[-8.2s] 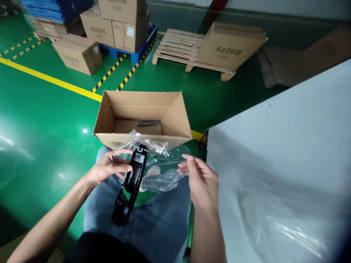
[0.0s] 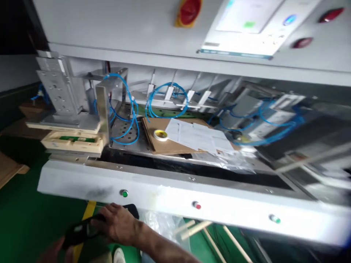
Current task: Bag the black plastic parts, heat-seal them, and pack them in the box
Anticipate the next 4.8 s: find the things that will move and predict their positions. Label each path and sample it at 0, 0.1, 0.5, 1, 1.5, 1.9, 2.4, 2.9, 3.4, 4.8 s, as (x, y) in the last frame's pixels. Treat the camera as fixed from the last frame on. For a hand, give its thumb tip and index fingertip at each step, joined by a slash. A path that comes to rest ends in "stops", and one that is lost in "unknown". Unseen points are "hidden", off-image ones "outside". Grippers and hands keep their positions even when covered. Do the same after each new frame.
long black plastic part: (100, 224) (125, 224) (146, 184) (169, 185) (170, 186) (169, 184) (167, 184) (167, 183) (166, 184) (168, 188)
right hand: (95, 236)/(90, 216) (115, 245)/(109, 224) (174, 211)/(169, 203) (177, 206)/(170, 198) (177, 206)/(171, 201) (183, 199)/(176, 193) (192, 199)/(183, 191) (193, 189)/(186, 182) (166, 181)/(162, 173) (163, 179)/(164, 181)

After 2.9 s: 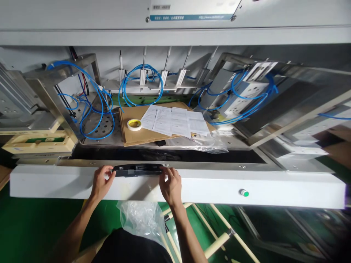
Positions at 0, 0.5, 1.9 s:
left hand: (114, 170)/(112, 170) (117, 173)/(115, 165) (127, 170)/(130, 167)
right hand: (164, 172)/(159, 167) (137, 168)/(134, 161) (135, 167)/(138, 168)

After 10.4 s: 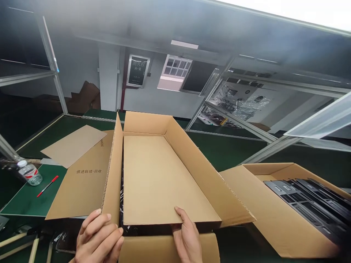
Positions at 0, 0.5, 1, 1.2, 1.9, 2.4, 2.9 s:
flat cardboard sheet: (158, 179) (156, 183) (153, 186) (151, 188) (149, 187) (150, 185) (160, 189)
left hand: (115, 226)/(122, 232) (118, 229)/(125, 236) (116, 230)/(122, 235) (117, 231)/(123, 234) (118, 230)/(126, 237) (118, 232)/(126, 234) (115, 249)/(120, 242)
right hand: (174, 204)/(175, 206) (173, 206)/(172, 205) (167, 218)/(164, 229) (151, 206)/(151, 197) (138, 221)/(143, 198) (136, 217)/(142, 193) (114, 253)/(122, 238)

